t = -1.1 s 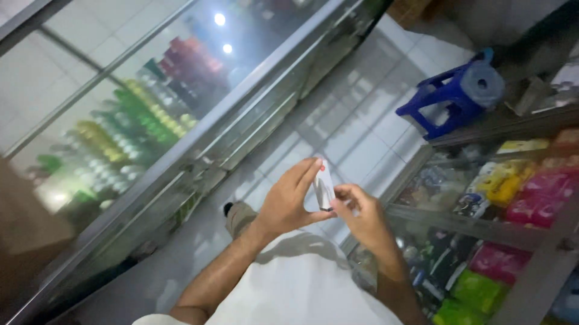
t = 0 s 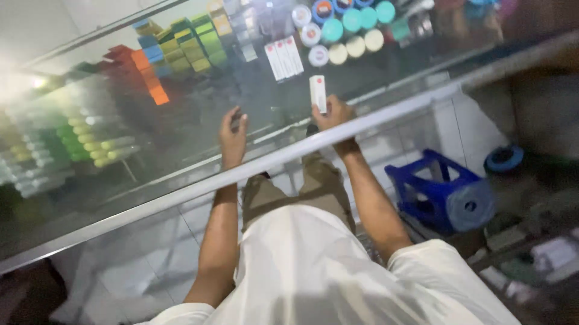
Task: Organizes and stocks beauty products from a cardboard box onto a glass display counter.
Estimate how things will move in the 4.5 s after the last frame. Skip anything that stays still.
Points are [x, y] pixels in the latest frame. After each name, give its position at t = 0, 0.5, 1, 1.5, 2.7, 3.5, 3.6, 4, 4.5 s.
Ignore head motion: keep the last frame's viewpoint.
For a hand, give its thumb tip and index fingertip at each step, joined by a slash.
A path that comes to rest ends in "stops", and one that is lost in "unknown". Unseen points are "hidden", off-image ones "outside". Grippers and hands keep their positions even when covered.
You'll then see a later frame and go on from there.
white cream box with red logo: [318, 94] [286, 61] [285, 55] stops
left hand: [244, 116]/[238, 107] [267, 69]/[243, 70] [262, 64]/[253, 69] [265, 65]/[257, 68] [267, 56]/[252, 61] [249, 135]/[247, 129] [250, 156]/[248, 150] [211, 244]/[212, 236] outside
right hand: [314, 108]/[326, 108] [285, 74]/[294, 71] [282, 68]/[294, 66] [279, 69]/[293, 64] [283, 77]/[298, 64] [306, 135]/[308, 137] [306, 144]/[295, 139] [218, 241]/[227, 237] outside

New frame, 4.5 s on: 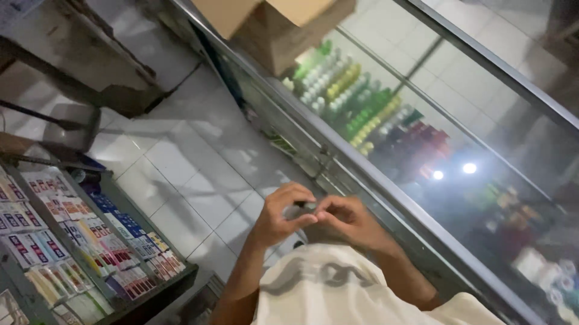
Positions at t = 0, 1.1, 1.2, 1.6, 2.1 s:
left hand: [318, 220]/[314, 204] outside outside outside outside
right hand: [318, 217]/[318, 221] outside outside outside outside

